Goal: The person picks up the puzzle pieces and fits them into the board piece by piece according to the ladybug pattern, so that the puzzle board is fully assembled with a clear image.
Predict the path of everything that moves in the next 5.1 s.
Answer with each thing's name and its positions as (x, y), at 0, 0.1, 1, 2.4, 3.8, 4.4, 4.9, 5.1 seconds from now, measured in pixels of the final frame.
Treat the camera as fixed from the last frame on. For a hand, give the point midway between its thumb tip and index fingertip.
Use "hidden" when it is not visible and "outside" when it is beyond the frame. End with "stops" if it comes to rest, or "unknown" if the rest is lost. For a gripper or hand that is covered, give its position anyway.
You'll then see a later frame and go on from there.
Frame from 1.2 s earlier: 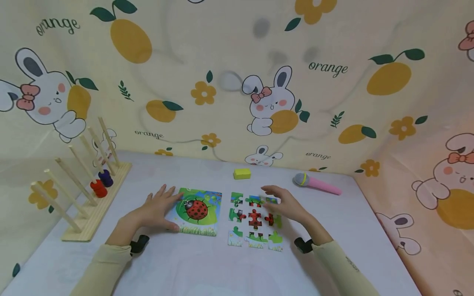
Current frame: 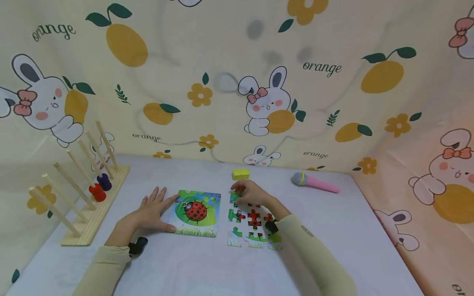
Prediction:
green corner puzzle piece: (235, 198) (234, 198) (235, 197) (196, 196) (184, 196) stops
right hand: (238, 195) (237, 196) (237, 198) (203, 192) (190, 200) (192, 212) unknown

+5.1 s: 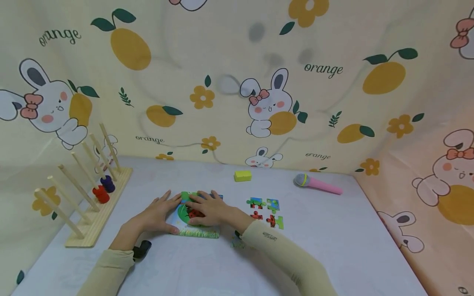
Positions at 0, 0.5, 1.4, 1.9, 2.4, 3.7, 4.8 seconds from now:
blue-green edge puzzle piece: (256, 202) (255, 202) (255, 201) (256, 201) (256, 199) (209, 197) (198, 197)
left hand: (187, 215) (186, 218) (184, 228) unknown
right hand: (192, 210) (240, 199) (260, 202) (260, 201) (260, 200) (213, 194) (200, 198)

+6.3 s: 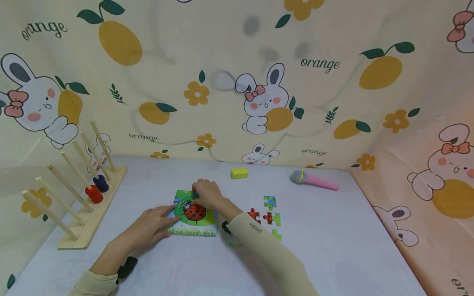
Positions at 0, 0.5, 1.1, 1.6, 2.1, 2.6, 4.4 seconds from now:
right hand: (196, 198) (194, 204) (190, 217) (189, 220) (189, 218) (189, 217) (273, 200)

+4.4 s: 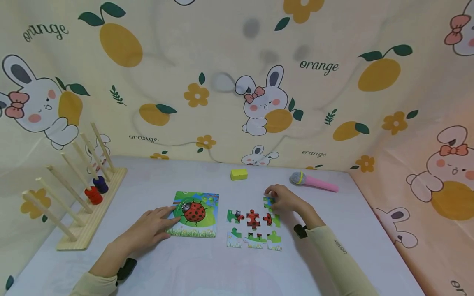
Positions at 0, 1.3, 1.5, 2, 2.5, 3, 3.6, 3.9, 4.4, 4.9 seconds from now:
blue corner puzzle piece: (269, 201) (238, 195) (228, 196) (210, 199) stops
right hand: (272, 201) (242, 191) (232, 191) (216, 195) (212, 198) (209, 201) stops

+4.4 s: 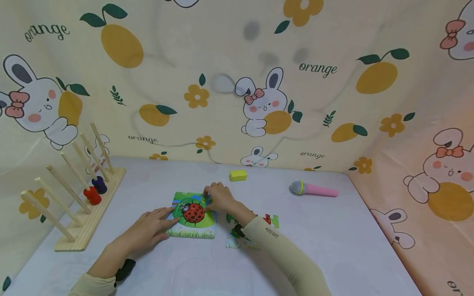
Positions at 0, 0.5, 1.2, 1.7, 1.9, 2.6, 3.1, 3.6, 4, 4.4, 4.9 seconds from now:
right hand: (208, 204) (208, 203) (208, 216) (206, 218) (206, 218) (211, 214) (237, 214) stops

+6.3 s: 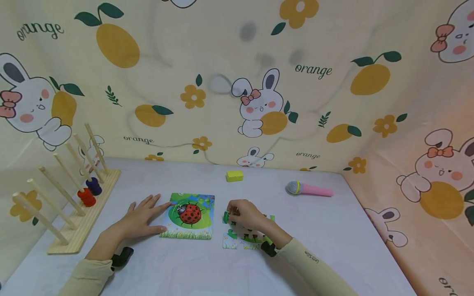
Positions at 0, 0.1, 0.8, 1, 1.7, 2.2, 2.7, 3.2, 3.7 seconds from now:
ladybug head puzzle piece: (228, 217) (227, 217) (184, 207) (178, 209) (175, 210) stops
right hand: (233, 216) (232, 215) (193, 207) (185, 208) (179, 209) stops

